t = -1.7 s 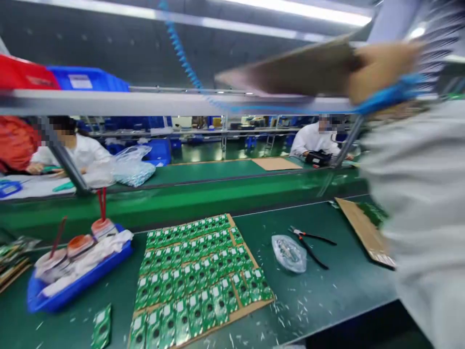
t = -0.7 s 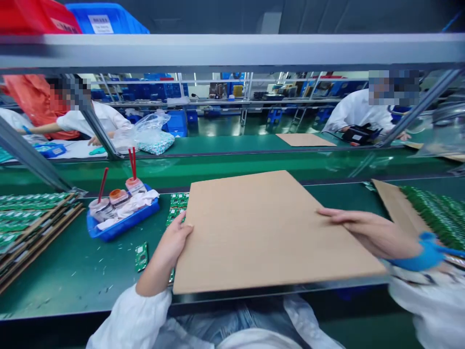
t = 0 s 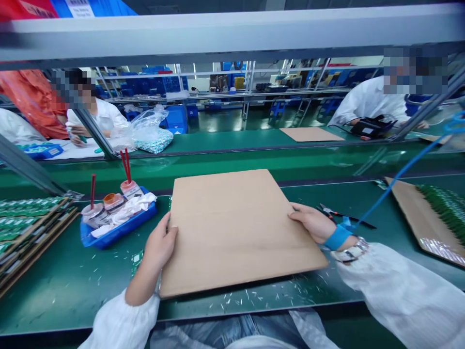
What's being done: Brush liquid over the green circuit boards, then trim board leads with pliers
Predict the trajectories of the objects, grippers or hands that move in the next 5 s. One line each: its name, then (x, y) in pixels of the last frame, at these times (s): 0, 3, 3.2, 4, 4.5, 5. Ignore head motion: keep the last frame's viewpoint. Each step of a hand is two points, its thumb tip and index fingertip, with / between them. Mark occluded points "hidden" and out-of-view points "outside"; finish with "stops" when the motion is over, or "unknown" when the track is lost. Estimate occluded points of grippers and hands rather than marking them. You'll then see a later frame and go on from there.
brown cardboard sheet: (234, 229) (225, 230) stops
small green circuit board: (381, 184) hidden hidden (218, 254) (186, 272) (126, 299)

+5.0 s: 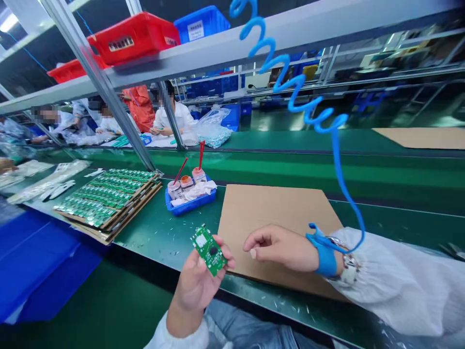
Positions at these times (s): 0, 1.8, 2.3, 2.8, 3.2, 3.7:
small green circuit board: (209, 250) hidden hidden (333, 253) (440, 293) (464, 311)
black and orange cutting pliers: (455, 253) outside outside outside outside outside
right hand: (249, 256)/(245, 255) outside outside outside outside outside

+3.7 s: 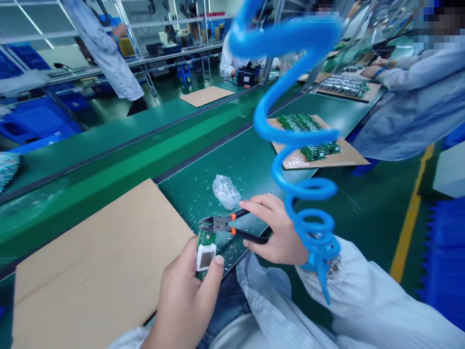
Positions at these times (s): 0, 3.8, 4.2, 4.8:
small green circuit board: (206, 250) (16, 292) (20, 291) (33, 275)
black and orange cutting pliers: (231, 225) hidden (226, 191) (226, 191)
left hand: (219, 255)/(215, 257) (57, 289)/(42, 294) outside (56, 267)/(43, 275)

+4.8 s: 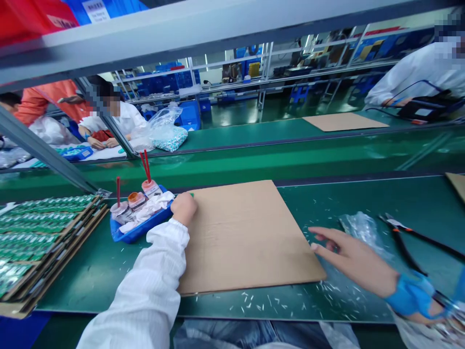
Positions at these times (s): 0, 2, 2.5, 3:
small green circuit board: hidden (156, 251) (174, 253) (204, 254)
left hand: (195, 198)/(187, 198) (163, 250)/(157, 259) unknown
right hand: (312, 241)/(308, 230) (280, 231)/(282, 233) (241, 227)/(243, 230) (242, 233)/(244, 237)

